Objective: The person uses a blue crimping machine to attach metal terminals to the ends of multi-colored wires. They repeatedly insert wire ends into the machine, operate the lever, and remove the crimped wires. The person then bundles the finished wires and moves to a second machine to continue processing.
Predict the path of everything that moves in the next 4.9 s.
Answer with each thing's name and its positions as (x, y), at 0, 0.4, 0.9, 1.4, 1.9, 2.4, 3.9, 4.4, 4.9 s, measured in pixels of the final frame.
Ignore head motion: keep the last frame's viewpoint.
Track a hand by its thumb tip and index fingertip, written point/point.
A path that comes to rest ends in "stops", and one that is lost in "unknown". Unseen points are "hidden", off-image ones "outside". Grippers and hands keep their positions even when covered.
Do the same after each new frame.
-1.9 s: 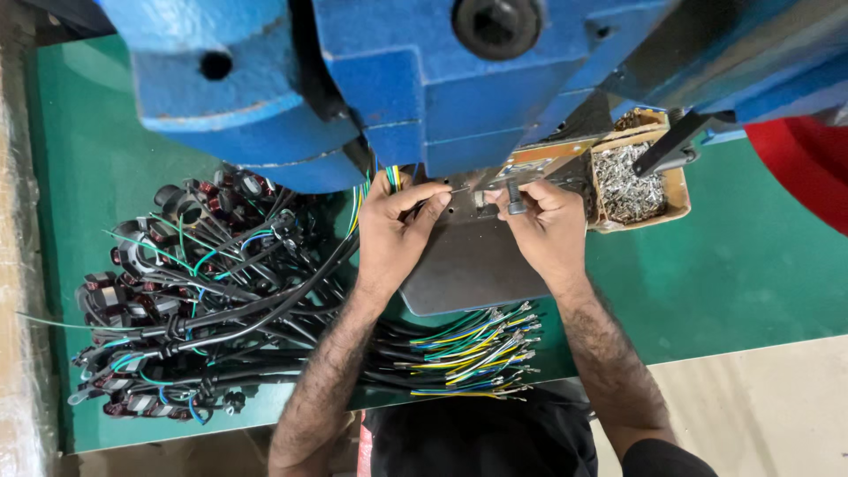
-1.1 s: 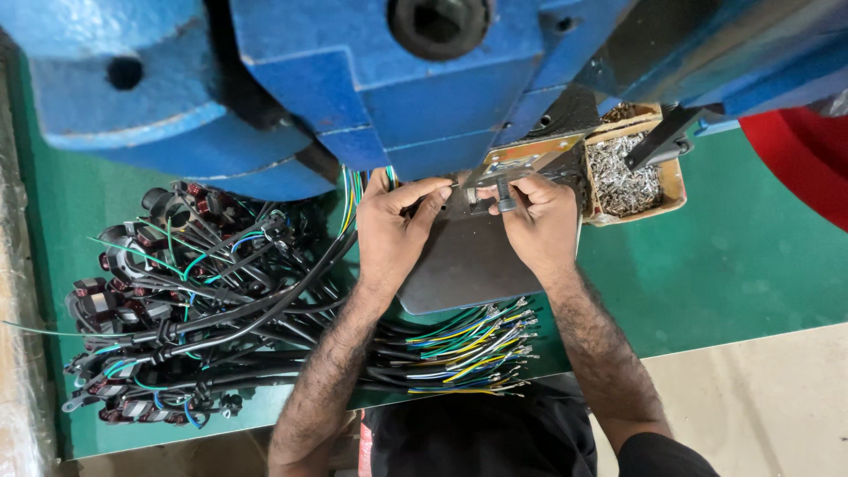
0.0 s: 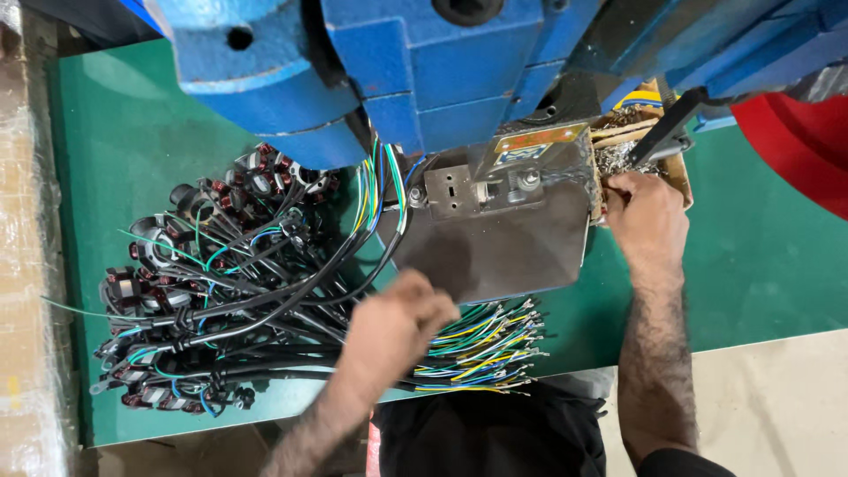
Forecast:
stator wire harness with black sleeve: hidden (338, 335) (304, 330) (324, 274) (328, 272) (329, 269) hidden hidden hidden
stator wire harness with black sleeve: hidden hidden hidden hidden hidden hidden (343, 342) (314, 336) (323, 275)
left hand: (447, 317)/(445, 313) (453, 339)/(448, 340) (447, 328)/(453, 326) (436, 190)/(435, 182) (438, 192)/(437, 185) (439, 194)/(438, 185) (457, 357)/(458, 352) (456, 391)/(473, 390) (439, 199)/(437, 184)
right hand: (614, 192)/(615, 182) (636, 174)/(643, 174) (635, 177)/(631, 168) (510, 203)/(510, 184) (503, 194)/(498, 187) (510, 191)/(501, 180) (625, 177)/(635, 180) (638, 177)/(631, 173) (513, 204)/(507, 189)

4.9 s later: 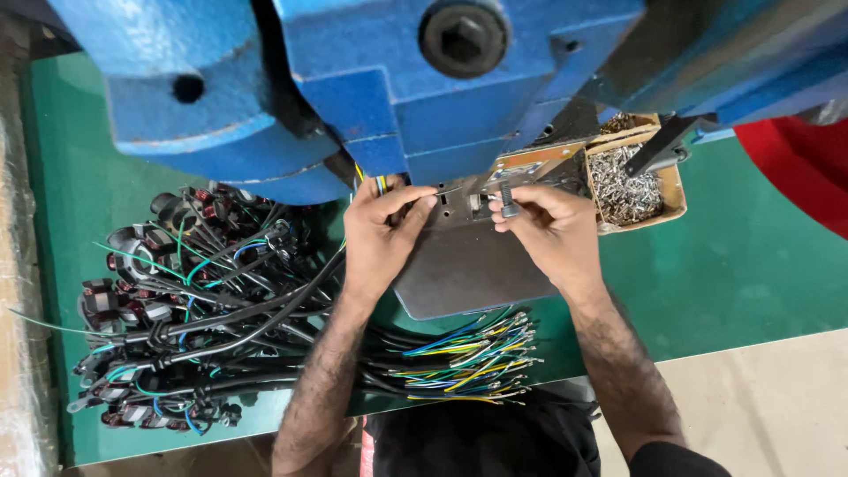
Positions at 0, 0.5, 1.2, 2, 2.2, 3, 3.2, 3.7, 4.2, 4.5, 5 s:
stator wire harness with black sleeve: hidden hidden hidden (335, 348) (333, 352) (314, 286) (317, 282) (318, 282) (299, 290) (303, 291) hidden
left hand: (430, 205)/(428, 190) (436, 205)/(431, 195) (368, 169)/(344, 152) (468, 359)/(462, 359) (462, 370)/(458, 362) (438, 197)/(436, 180) (444, 203)/(442, 188) (445, 200)/(443, 184) (338, 164)/(338, 165) (378, 160)/(332, 129) (412, 368)/(417, 361)
right hand: (506, 209)/(500, 195) (501, 204)/(493, 197) (601, 202)/(596, 185) (622, 182)/(632, 184) (629, 180)/(634, 174) (501, 202)/(494, 194) (498, 200)/(493, 193) (501, 193)/(490, 187) (565, 191)/(558, 176) (605, 193)/(612, 177) (611, 188)/(611, 180)

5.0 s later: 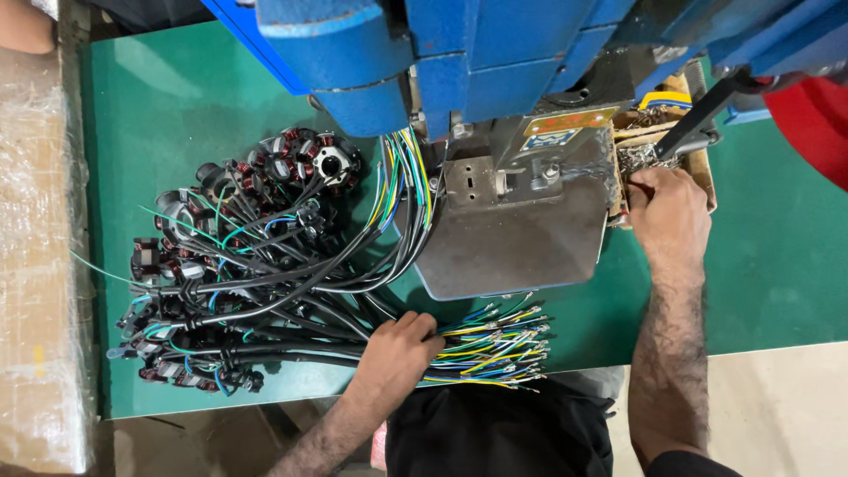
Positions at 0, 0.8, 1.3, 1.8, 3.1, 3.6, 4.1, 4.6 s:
stator wire harness with black sleeve: (347, 325) (323, 309) (339, 259) (344, 257) hidden hidden hidden hidden
stator wire harness with black sleeve: hidden hidden (426, 261) (426, 261) (426, 261) (398, 309) (359, 320) (340, 266)
left hand: (428, 352)/(434, 346) (457, 314)/(464, 311) (460, 188)/(458, 177) (466, 185)/(464, 174) (448, 233)/(442, 220) (524, 307)/(527, 295) (496, 418)/(506, 409) (453, 183)/(454, 166)
right hand: (637, 185)/(638, 178) (669, 165)/(679, 168) (563, 188)/(552, 179) (523, 186)/(517, 183) (644, 199)/(658, 187) (663, 185)/(667, 183) (580, 204)/(578, 187) (542, 189)/(535, 181)

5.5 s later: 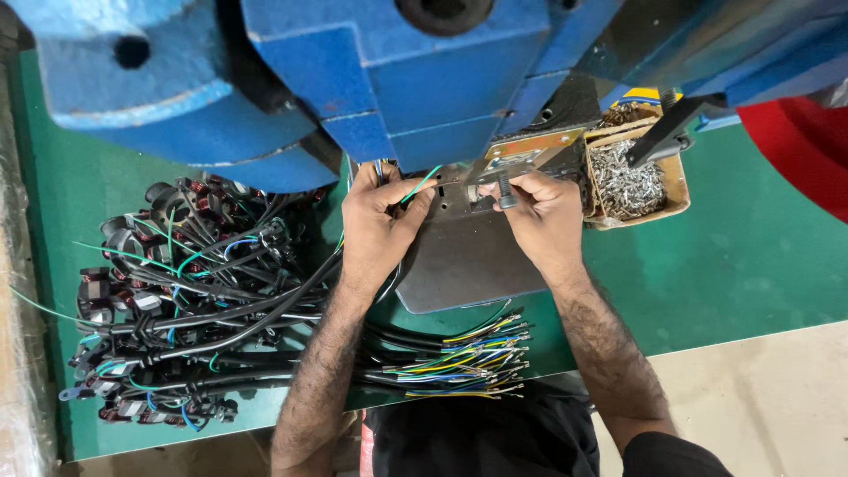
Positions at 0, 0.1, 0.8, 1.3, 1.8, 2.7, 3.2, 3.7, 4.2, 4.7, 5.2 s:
stator wire harness with black sleeve: hidden hidden hidden (303, 365) (301, 359) (281, 354) (267, 354) (251, 318) (301, 304) stops
left hand: (430, 196)/(430, 175) (428, 196)/(428, 174) (383, 148)/(326, 122) (427, 377)/(428, 369) (415, 348)/(415, 338) (435, 380)/(444, 363) (426, 388)/(432, 380) (354, 204)/(353, 202) (420, 185)/(418, 176) stops
right hand: (497, 188)/(488, 183) (497, 187)/(487, 181) (617, 197)/(626, 180) (610, 179)/(614, 177) (641, 167)/(647, 169) (641, 162)/(643, 162) (636, 163)/(638, 165) (582, 187)/(582, 176) (502, 195)/(497, 181) (499, 184)/(489, 180) (501, 182)/(488, 174)

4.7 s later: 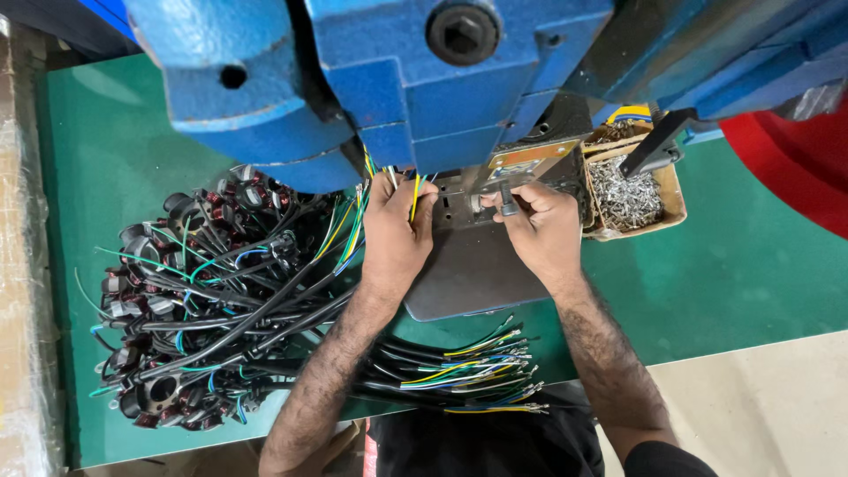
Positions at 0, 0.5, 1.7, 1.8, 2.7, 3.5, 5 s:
stator wire harness with black sleeve: hidden hidden (318, 370) (319, 367) (309, 331) (296, 317) (310, 302)
left hand: (429, 199)/(428, 191) (430, 198)/(429, 191) (415, 401)/(422, 383) (413, 394)/(422, 376) (426, 293)/(427, 280) (402, 253)/(405, 250) (435, 216)/(432, 202)
right hand: (501, 197)/(491, 193) (503, 194)/(490, 187) (620, 183)/(626, 183) (624, 182)/(629, 181) (619, 192)/(621, 187) (508, 212)/(505, 200) (499, 203)/(496, 194)

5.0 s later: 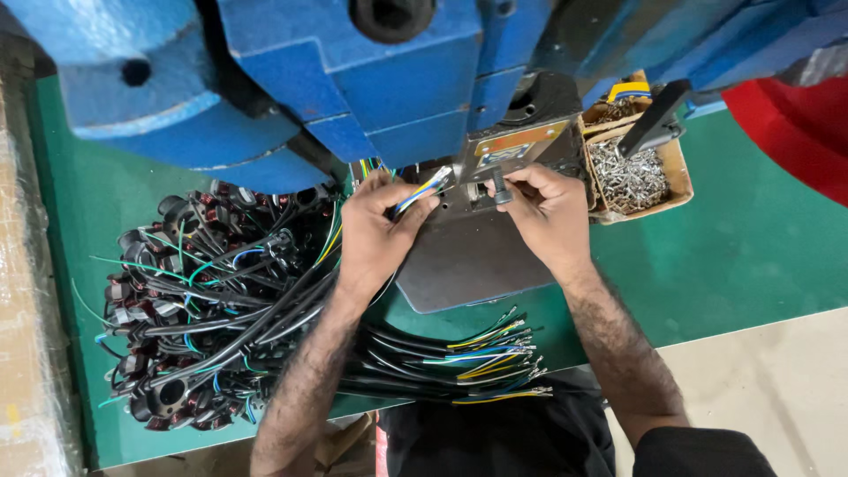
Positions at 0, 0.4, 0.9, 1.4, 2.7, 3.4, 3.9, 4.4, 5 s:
stator wire harness with black sleeve: (311, 298) (328, 290) (332, 292) (331, 291) hidden hidden hidden hidden hidden
stator wire harness with black sleeve: hidden hidden hidden hidden (343, 354) (336, 355) (336, 341) (317, 306) (326, 297)
left hand: (433, 205)/(429, 191) (448, 191)/(447, 178) (448, 192)/(452, 178) (448, 190)/(451, 178) (449, 357)/(456, 348) (455, 367)/(456, 356) (432, 306)/(433, 295) (424, 205)/(421, 191) (434, 197)/(429, 181)
right hand: (498, 189)/(495, 180) (500, 184)/(490, 178) (505, 184)/(490, 181) (506, 180)/(490, 176) (610, 174)/(614, 170) (626, 161)/(631, 152) (607, 181)/(605, 171) (500, 186)/(493, 178) (497, 183)/(487, 181)

